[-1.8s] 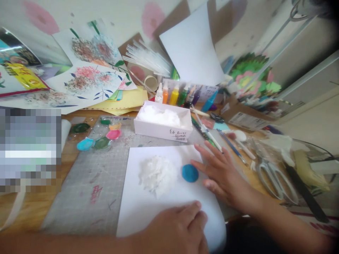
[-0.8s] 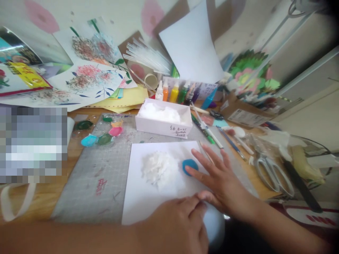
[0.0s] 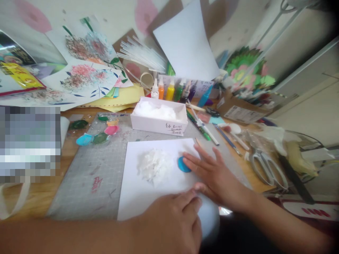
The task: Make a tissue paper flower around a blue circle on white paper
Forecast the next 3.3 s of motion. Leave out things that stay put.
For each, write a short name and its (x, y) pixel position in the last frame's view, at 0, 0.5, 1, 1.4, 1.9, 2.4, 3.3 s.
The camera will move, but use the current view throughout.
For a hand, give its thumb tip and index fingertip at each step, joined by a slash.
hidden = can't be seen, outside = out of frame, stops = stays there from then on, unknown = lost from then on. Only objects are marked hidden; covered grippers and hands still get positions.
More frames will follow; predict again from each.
right hand: (195, 184)/(185, 160) (190, 196)/(178, 171) (197, 199)/(185, 170) (202, 190)/(192, 163) (196, 172)/(187, 158) (188, 173)/(180, 161) (204, 174)/(195, 162)

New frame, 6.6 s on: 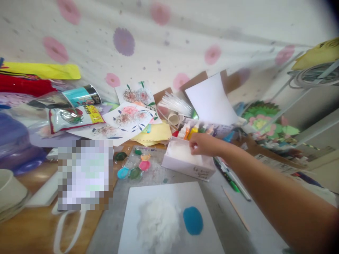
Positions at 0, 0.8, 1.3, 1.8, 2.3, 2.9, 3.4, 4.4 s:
wooden craft stick: (235, 208) (235, 208) (235, 208) (236, 205) (241, 205) (209, 186) (202, 186) (209, 183)
small white tissue square: hidden (215, 149) (236, 185) (188, 186) (192, 204) (193, 198) (192, 196) (194, 201)
right hand: (193, 152)/(193, 151) (211, 140)/(209, 143) (249, 188)/(247, 193) (233, 199)/(225, 183) (239, 202)/(233, 193) (204, 184)/(203, 195) (196, 193)/(198, 202) (200, 188)/(201, 199)

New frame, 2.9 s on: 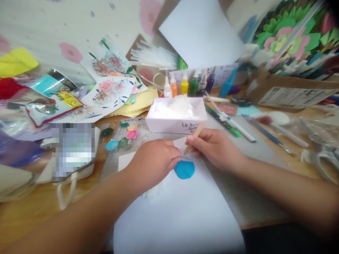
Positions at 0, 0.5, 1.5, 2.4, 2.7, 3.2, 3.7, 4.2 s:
wooden craft stick: (194, 138) (188, 140) (192, 135) (202, 89) (208, 113) (199, 148) (203, 133) (188, 141)
small white tissue square: hidden hidden hidden hidden (195, 128) (187, 157) (193, 154) (183, 150)
left hand: (178, 158)/(179, 163) (175, 157)/(174, 161) (173, 165)/(183, 161) (171, 162)/(174, 166) (175, 153)/(178, 150) (182, 160)/(184, 156) (184, 158)/(185, 160) (180, 158)/(178, 163)
right hand: (186, 137)/(189, 148) (181, 147)/(184, 155) (182, 142)/(185, 151) (194, 102)/(196, 106) (199, 122)/(203, 127) (189, 155)/(197, 163) (203, 148)/(208, 151) (193, 152)/(196, 155)

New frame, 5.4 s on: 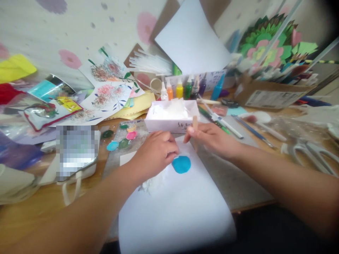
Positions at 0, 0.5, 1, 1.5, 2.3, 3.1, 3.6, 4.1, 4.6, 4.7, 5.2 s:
wooden craft stick: (195, 131) (190, 136) (197, 133) (189, 136) (196, 146) (214, 133) (201, 141) (196, 142) (198, 140) (197, 141) (205, 99)
small white tissue square: (181, 150) (179, 153) (183, 149) (183, 150) (180, 149) (180, 148) (181, 147) (179, 150) (179, 149) (178, 149) (175, 156)
left hand: (176, 152)/(177, 157) (175, 154)/(176, 157) (176, 154)/(175, 157) (179, 164)/(184, 166) (178, 156)/(178, 158) (177, 152)/(180, 155) (177, 151)/(177, 154) (177, 151)/(176, 154) (176, 152)/(180, 148) (177, 152)/(180, 151) (175, 154)/(179, 159)
right hand: (186, 132)/(186, 146) (181, 145)/(188, 157) (188, 142)/(191, 149) (183, 142)/(189, 152) (191, 153)/(185, 150) (195, 132)/(185, 140) (182, 150)/(193, 149) (179, 150)/(190, 149) (181, 149)/(191, 147) (180, 151)/(190, 149) (210, 99)/(213, 117)

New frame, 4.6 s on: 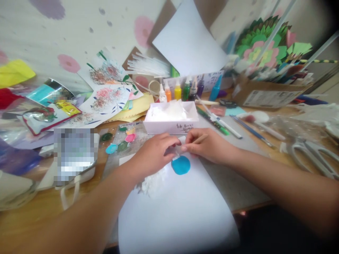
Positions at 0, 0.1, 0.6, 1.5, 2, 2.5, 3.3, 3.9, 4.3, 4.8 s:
wooden craft stick: (197, 141) (196, 142) (203, 100) (203, 109) (196, 161) (202, 149) (187, 145) stops
small white tissue square: (178, 150) (177, 151) (174, 158) hidden hidden hidden hidden hidden hidden hidden
small white tissue square: hidden hidden hidden (191, 115) (181, 148) (180, 154) (177, 151) (177, 151) (178, 150) (178, 153)
left hand: (175, 153)/(179, 150) (176, 153)/(180, 153) (174, 156)/(178, 160) (173, 155)/(177, 159) (173, 157)/(176, 153) (175, 157)/(180, 158) stops
right hand: (180, 150)/(190, 149) (179, 153)/(189, 150) (207, 100)/(211, 119) (196, 116)/(196, 119) (191, 157)/(195, 159) (197, 127)/(191, 142) (181, 128)/(188, 143) (178, 129)/(186, 142) (183, 126)/(189, 141) (178, 131)/(187, 143)

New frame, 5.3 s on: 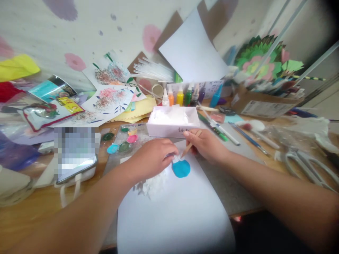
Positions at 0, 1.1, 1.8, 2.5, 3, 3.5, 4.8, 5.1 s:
wooden craft stick: (189, 147) hidden hidden (195, 150) (193, 149) (195, 149) (195, 144) (202, 103)
small white tissue square: hidden hidden (181, 149) (183, 157) (181, 153) (180, 155) (182, 150) hidden
left hand: (171, 156)/(177, 157) (176, 163)/(179, 165) (178, 161)/(179, 164) (178, 162)/(181, 163) (178, 163)/(181, 162) (177, 163)/(182, 160) (183, 180)/(188, 166) (183, 181)/(186, 165)
right hand: (183, 131)/(189, 145) (181, 106)/(182, 108) (188, 160)/(188, 163) (193, 135)/(195, 150) (186, 138)/(190, 150) (191, 135)/(194, 149) (191, 129)/(196, 144) (204, 106)/(202, 116)

